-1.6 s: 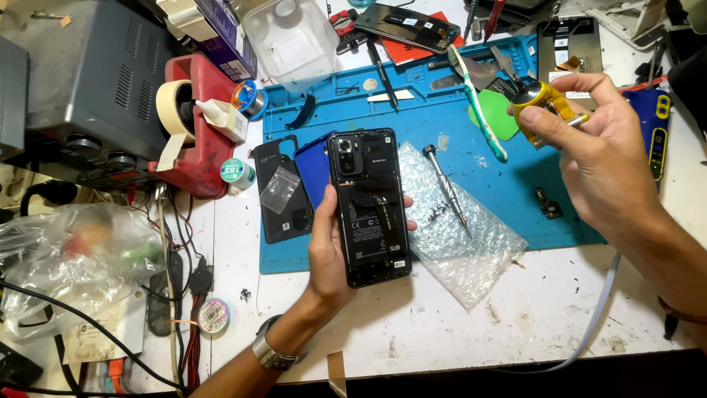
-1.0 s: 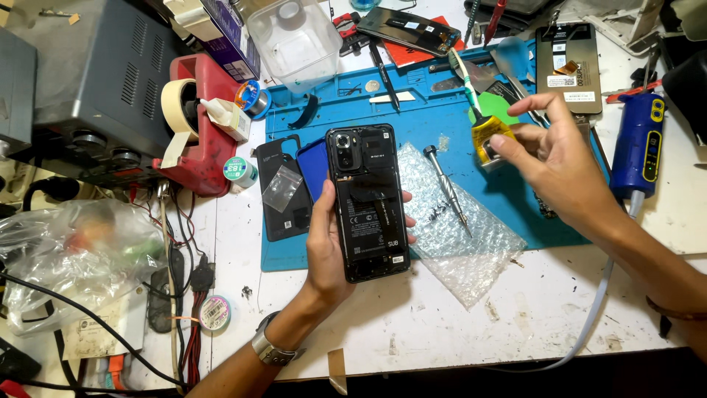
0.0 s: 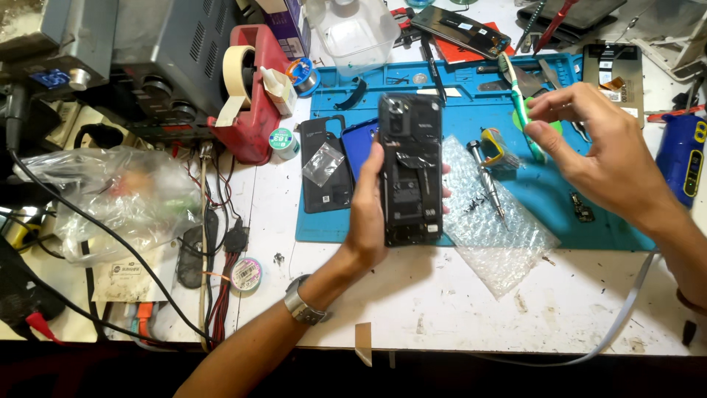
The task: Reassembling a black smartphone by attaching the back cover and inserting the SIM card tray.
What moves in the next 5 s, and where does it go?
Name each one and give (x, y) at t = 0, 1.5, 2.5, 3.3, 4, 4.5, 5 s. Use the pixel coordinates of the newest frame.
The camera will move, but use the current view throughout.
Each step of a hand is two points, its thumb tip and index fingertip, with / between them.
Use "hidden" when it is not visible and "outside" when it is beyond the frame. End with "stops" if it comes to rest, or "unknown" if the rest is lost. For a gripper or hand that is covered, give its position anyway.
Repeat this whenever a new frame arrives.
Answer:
black smartphone: (411, 169) (265, 110) (368, 138) (446, 166) (454, 175) stops
black phone back cover: (326, 168) (326, 168) (562, 74) (484, 157) (476, 167) (476, 164) (470, 163)
small clear plastic bag: (323, 164) (336, 124) (470, 130) stops
left hand: (378, 145)/(439, 149) (223, 103)/(265, 80) (334, 122)/(391, 119) (450, 175)/(414, 99) (459, 190)/(432, 110) stops
right hand: (531, 128)/(531, 115) (335, 135)/(343, 129) (568, 73)/(584, 78) (479, 201)/(481, 158) (469, 214)/(469, 164) (465, 218)/(468, 167) (462, 221)/(465, 166)

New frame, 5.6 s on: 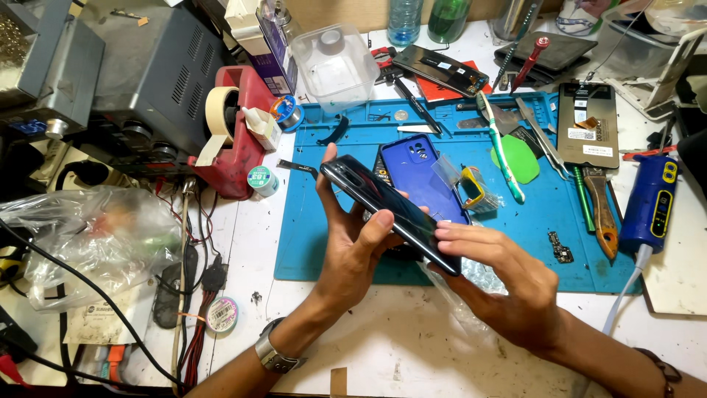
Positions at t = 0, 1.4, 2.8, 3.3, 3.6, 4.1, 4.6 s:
black smartphone: (391, 217) (433, 247) (440, 241) (439, 240) (450, 231) (426, 215) (434, 220)
black phone back cover: (394, 210) (436, 239) (443, 231) (442, 233) (450, 228) (426, 213) (434, 219)
left hand: (389, 213)/(333, 152) (436, 257)/(426, 240) (418, 251)/(429, 233) (417, 251)/(432, 238) (417, 245)/(444, 247) (415, 253)/(443, 239) (431, 273)/(452, 253)
right hand: (432, 274)/(443, 247) (468, 242)/(463, 232) (480, 235)/(471, 217) (467, 243)/(467, 219) (468, 283)/(467, 262) (464, 272)/(463, 257) (476, 262)/(479, 259)

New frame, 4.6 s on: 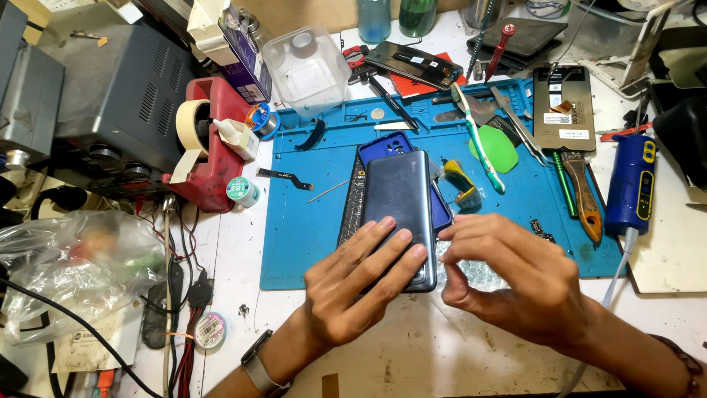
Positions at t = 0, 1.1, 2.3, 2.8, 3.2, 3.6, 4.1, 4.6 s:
black smartphone: (400, 221) (393, 215) (394, 212) (392, 211) (389, 210) (402, 219) (396, 218) (404, 224)
black phone back cover: (400, 220) (393, 214) (394, 211) (392, 210) (389, 209) (402, 218) (396, 216) (404, 223)
left hand: (400, 275)/(421, 253) (410, 269)/(422, 250) (418, 271)/(427, 251) (406, 269)/(420, 249) (400, 264)/(415, 244) (414, 279)/(429, 259) (413, 276)/(428, 254) (420, 286)/(433, 266)
right hand: (446, 260)/(448, 257) (445, 279)/(436, 266) (442, 278)/(435, 267) (441, 279)/(433, 265) (451, 282)/(433, 260) (439, 283)/(454, 279) (447, 287)/(442, 269) (471, 236)/(471, 227)

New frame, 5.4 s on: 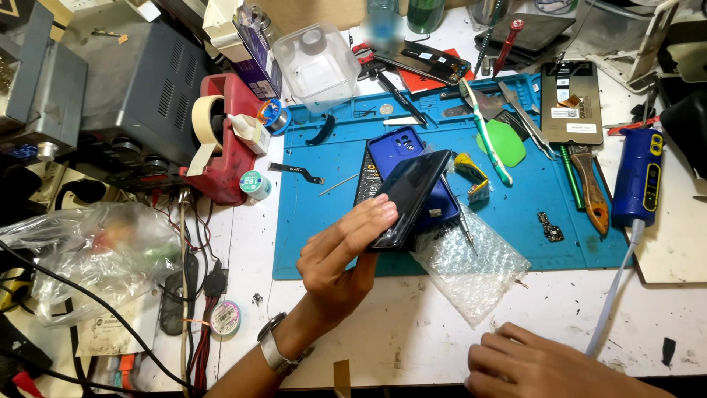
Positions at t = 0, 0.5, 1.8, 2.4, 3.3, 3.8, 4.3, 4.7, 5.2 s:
black smartphone: (409, 202) (409, 205) (419, 213) (401, 197) (395, 192) (397, 194) (411, 198) (405, 198) (413, 204)
black phone back cover: (405, 199) (407, 203) (419, 209) (401, 196) (395, 191) (397, 193) (411, 197) (405, 197) (413, 202)
left hand: (382, 227)/(392, 216) (381, 224)/(401, 216) (410, 238)/(425, 218) (410, 253)/(426, 229) (409, 249)/(426, 225) (417, 251)/(432, 226) (423, 259)/(441, 233) (427, 250)/(439, 230) (424, 262)/(444, 236)
right hand: outside/(480, 390) (494, 173)/(482, 159) (443, 238)/(440, 229) (448, 275)/(444, 227) (449, 258)/(448, 236) (446, 257)/(453, 251) (468, 254)/(465, 241) (476, 254)/(454, 248) (455, 257)/(463, 256)

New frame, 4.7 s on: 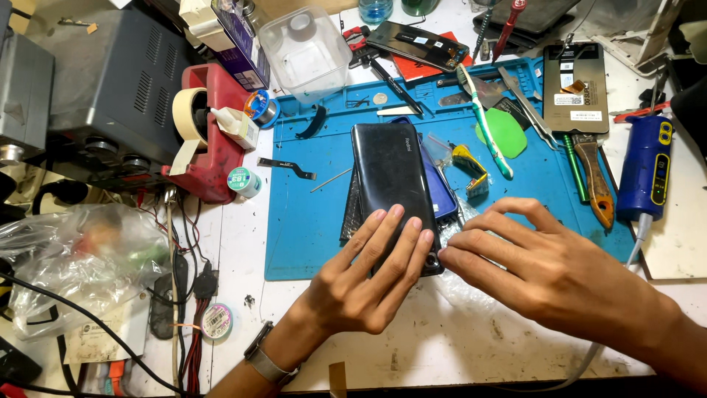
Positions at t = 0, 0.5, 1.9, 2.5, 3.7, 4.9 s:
black smartphone: (395, 200) (405, 206) (416, 218) (409, 209) (502, 99) (465, 171)
black phone back cover: (395, 199) (405, 205) (416, 217) (409, 208) (501, 97) (462, 171)
left hand: (419, 257)/(433, 234) (415, 271)/(437, 242) (424, 286)/(445, 261) (424, 265)/(439, 255) (507, 164)/(532, 145) (496, 147)/(484, 124)
right hand: (472, 258)/(448, 252) (450, 262)/(458, 260) (510, 201)/(509, 200) (582, 276)/(554, 259) (558, 122)/(545, 143) (505, 202)/(479, 197)

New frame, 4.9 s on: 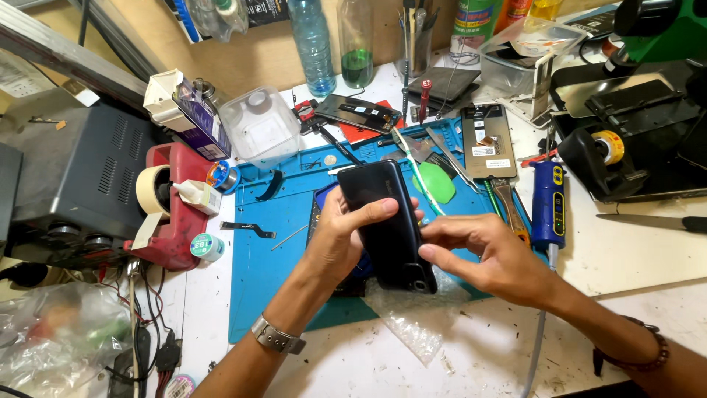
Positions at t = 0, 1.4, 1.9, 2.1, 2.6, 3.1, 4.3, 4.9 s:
black smartphone: (389, 228) (377, 246) (375, 254) (379, 259) (405, 268) (419, 274) (414, 272) (413, 266)
black phone back cover: (387, 228) (374, 246) (373, 254) (377, 259) (405, 268) (419, 274) (414, 272) (413, 266)
left hand: (405, 209)/(397, 190) (383, 222)/(388, 192) (380, 227)/(392, 194) (383, 229)/(393, 195) (430, 248)/(427, 218) (445, 251)/(433, 228) (445, 249)/(428, 239) (445, 240)/(423, 222)
right hand: (427, 250)/(406, 247) (635, 173)/(630, 174) (646, 168)/(637, 167) (640, 187)/(641, 187) (608, 225)/(606, 214) (474, 262)/(506, 177) (453, 235)/(467, 181) (454, 210)/(451, 218)

